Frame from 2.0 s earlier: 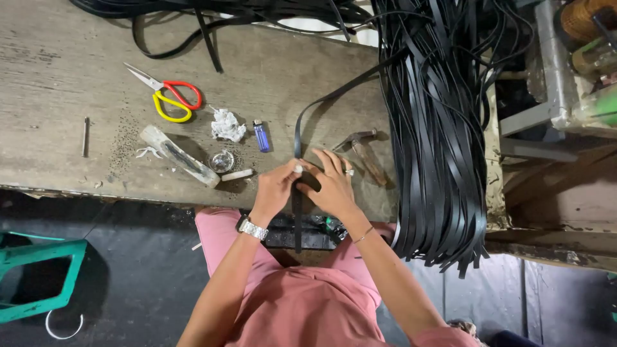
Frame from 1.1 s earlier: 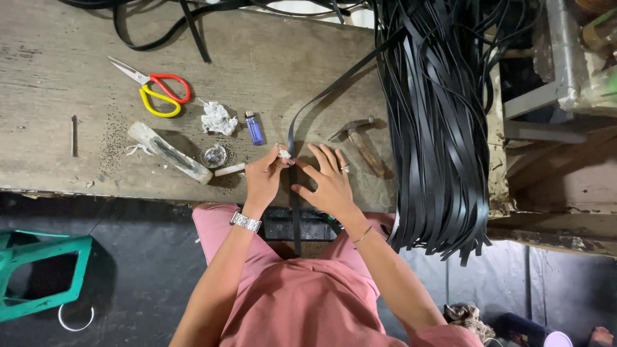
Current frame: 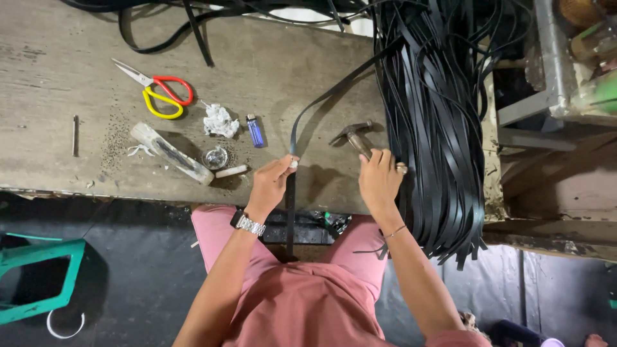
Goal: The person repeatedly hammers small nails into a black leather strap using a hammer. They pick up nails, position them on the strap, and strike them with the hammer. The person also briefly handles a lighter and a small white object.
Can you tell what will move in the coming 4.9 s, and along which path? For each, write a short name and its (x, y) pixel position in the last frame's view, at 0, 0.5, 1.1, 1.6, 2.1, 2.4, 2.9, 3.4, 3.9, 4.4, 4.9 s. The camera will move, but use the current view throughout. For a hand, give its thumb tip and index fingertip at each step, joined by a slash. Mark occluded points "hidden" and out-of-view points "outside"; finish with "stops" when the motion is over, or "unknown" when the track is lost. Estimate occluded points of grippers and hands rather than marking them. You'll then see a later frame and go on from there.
hammer with wooden handle: (361, 146) (316, 162) (352, 143) (358, 146) (358, 146) (358, 146) (358, 146) (318, 161) (323, 155) (357, 147) (357, 147)
black leather strap: (303, 113) (302, 112) (304, 111) (307, 112) (310, 119) (311, 119) (312, 118) (311, 117) (313, 115) (312, 115) (316, 118)
thin metal punch with white wrapping: (293, 164) (294, 166) (294, 163) (279, 153) (284, 155) (285, 154) (293, 161) (295, 161) (296, 161) (292, 158) (281, 170)
left hand: (290, 168)/(294, 154) (289, 170)/(295, 156) (290, 170)/(294, 153) (279, 158)/(276, 144) (282, 158)/(279, 144) (281, 160)/(283, 146) (290, 167)/(294, 151) (289, 166)/(295, 152) (291, 167)/(296, 151) (288, 163)/(289, 145) (283, 175)/(281, 162)
right hand: (361, 157)/(374, 153) (317, 182)/(330, 176) (351, 159)/(363, 152) (288, 183)/(293, 161) (288, 190)/(297, 168) (288, 190)/(294, 163) (346, 166)/(365, 146) (316, 179)/(327, 177) (328, 172)/(336, 174) (298, 174)/(301, 156) (301, 159)/(304, 145)

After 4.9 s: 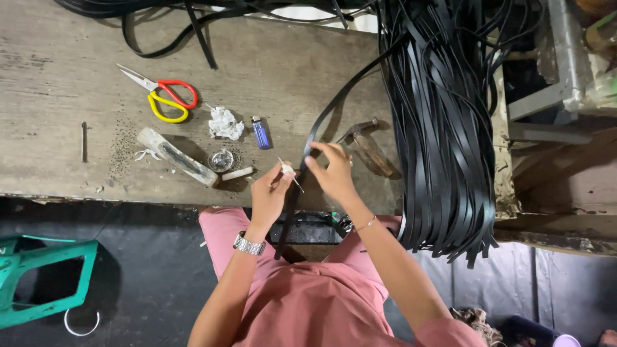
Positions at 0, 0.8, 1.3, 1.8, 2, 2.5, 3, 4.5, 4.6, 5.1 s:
black leather strap: (321, 118) (316, 124) (317, 120) (287, 124) (288, 128) (301, 110) (297, 109) stops
thin metal punch with white wrapping: (287, 171) (292, 196) (300, 198) (293, 197) (295, 199) (301, 196) (281, 162) (300, 169) (299, 167) (296, 164)
left hand: (290, 175)/(287, 163) (297, 204)/(290, 190) (305, 204)/(297, 191) (298, 202)/(294, 190) (301, 204)/(296, 191) (305, 201)/(303, 189) (284, 162)/(280, 151) (299, 173)/(302, 159) (298, 173)/(301, 157) (294, 171)/(296, 155)
right hand: (307, 159)/(309, 145) (295, 175)/(294, 159) (298, 178)/(304, 159) (281, 116)/(274, 104) (279, 124)/(275, 111) (301, 193)/(296, 164) (296, 200)/(293, 156) (358, 155)/(376, 138) (360, 157)/(375, 145) (298, 188)/(303, 166)

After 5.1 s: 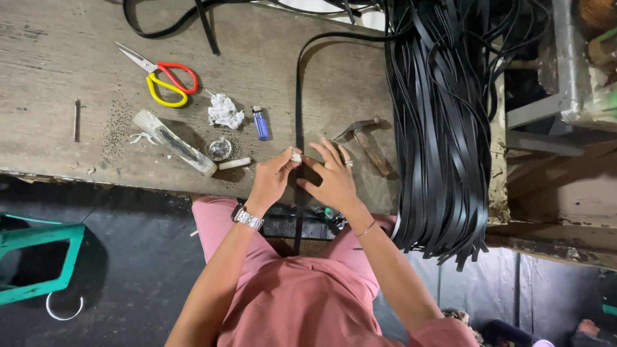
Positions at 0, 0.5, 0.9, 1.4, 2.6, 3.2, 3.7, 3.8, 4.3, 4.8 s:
hammer with wooden handle: (366, 144) (366, 144) (363, 141) (325, 160) (366, 144) (366, 144) (367, 140) (366, 140) (349, 152) (359, 134)
thin metal punch with white wrapping: (296, 157) (295, 156) (300, 160) (302, 163) (288, 142) (293, 145) (303, 156) stops
left hand: (294, 164)/(297, 147) (291, 160)/(297, 147) (298, 165)/(301, 149) (297, 166)/(304, 152) (289, 145)/(286, 133) (291, 150)/(291, 134) (298, 161)/(304, 145) stops
right hand: (297, 181)/(303, 160) (295, 183)/(301, 158) (362, 153)/(377, 148) (325, 176)/(337, 164) (301, 177)/(303, 158) (297, 178)/(303, 155) (365, 149)/(379, 146) (360, 152)/(373, 147) (348, 171)/(354, 168) (357, 147)/(367, 134)

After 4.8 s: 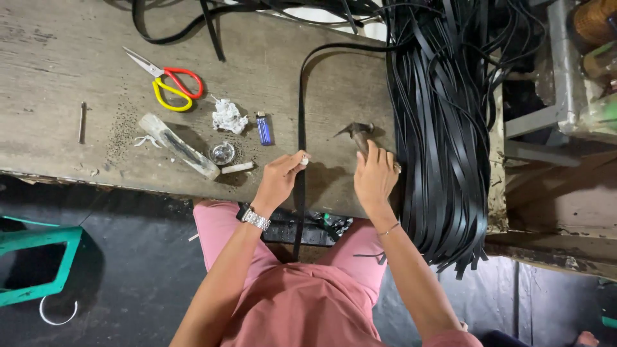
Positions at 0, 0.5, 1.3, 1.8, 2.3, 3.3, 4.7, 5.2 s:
hammer with wooden handle: (361, 142) (358, 147) (358, 147) (358, 147) (334, 151) (365, 139) (365, 139) (346, 137)
thin metal punch with white wrapping: (304, 161) (292, 144) (296, 144) (301, 153) (304, 155) (302, 152) (300, 144) (304, 143)
left hand: (300, 166)/(305, 150) (292, 148)/(292, 139) (293, 147)/(293, 133) (296, 158)/(300, 141) (301, 158)/(307, 147) (298, 158)/(302, 143) (296, 150)/(300, 134) (301, 148)/(307, 136)
right hand: (359, 154)/(368, 142) (304, 173)/(305, 152) (303, 171)/(304, 155) (347, 158)/(365, 140) (330, 167)/(341, 153) (322, 160)/(324, 144) (346, 147)/(360, 132) (349, 153)/(353, 156)

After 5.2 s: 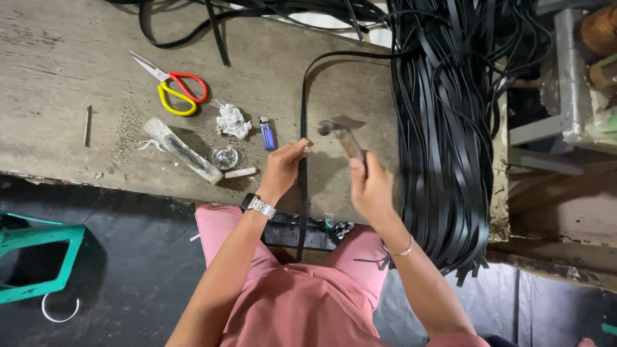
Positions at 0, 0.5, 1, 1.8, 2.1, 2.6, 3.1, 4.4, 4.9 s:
hammer with wooden handle: (349, 144) (330, 145) (360, 145) stops
thin metal punch with white wrapping: (307, 148) (306, 150) (306, 149) (281, 177) (278, 191) (238, 204) (223, 203) (219, 204) (224, 201)
left hand: (304, 153)/(310, 141) (302, 152)/(308, 139) (300, 154)/(306, 140) (286, 183)/(280, 169) (279, 195)/(276, 186) (232, 202)/(232, 207) (221, 202)/(217, 200) (215, 204)/(212, 199) (219, 200)/(217, 195)
right hand: (353, 160)/(356, 162) (330, 163)/(341, 162) (339, 161)/(353, 146) (318, 193)/(322, 178) (311, 199)/(303, 195) (297, 194)/(295, 191) (259, 167)/(264, 164) (258, 168)/(260, 162) (278, 180)/(279, 171)

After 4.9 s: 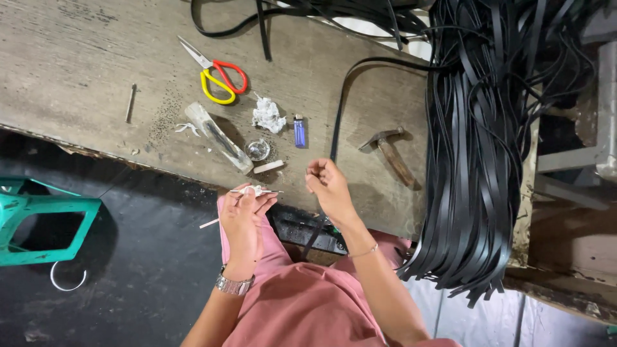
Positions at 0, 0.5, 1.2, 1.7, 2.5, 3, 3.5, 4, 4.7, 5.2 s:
black leather strap: (338, 118) (338, 118) (338, 118) (338, 118) (338, 118) (338, 118) (338, 118) (339, 116) (323, 116) (317, 116)
thin metal punch with white wrapping: (255, 191) (273, 190) (274, 192) (275, 190) (285, 186) (259, 181) (266, 183) (301, 212) (290, 203) (278, 199)
left hand: (250, 190)/(248, 185) (267, 190)/(270, 189) (267, 191)/(269, 191) (267, 190)/(271, 189) (278, 187)/(278, 184) (247, 179)/(253, 189) (266, 184)/(260, 176) (309, 217)/(306, 212) (298, 200)/(299, 199) (280, 194)/(284, 192)
right hand: (309, 177)/(310, 168) (316, 191)/(310, 187) (315, 190)/(310, 188) (316, 190)/(310, 187) (316, 188)/(311, 185) (335, 178)/(328, 183) (366, 183)/(366, 179) (310, 221)/(326, 232) (323, 201)/(326, 184) (319, 226)/(308, 210)

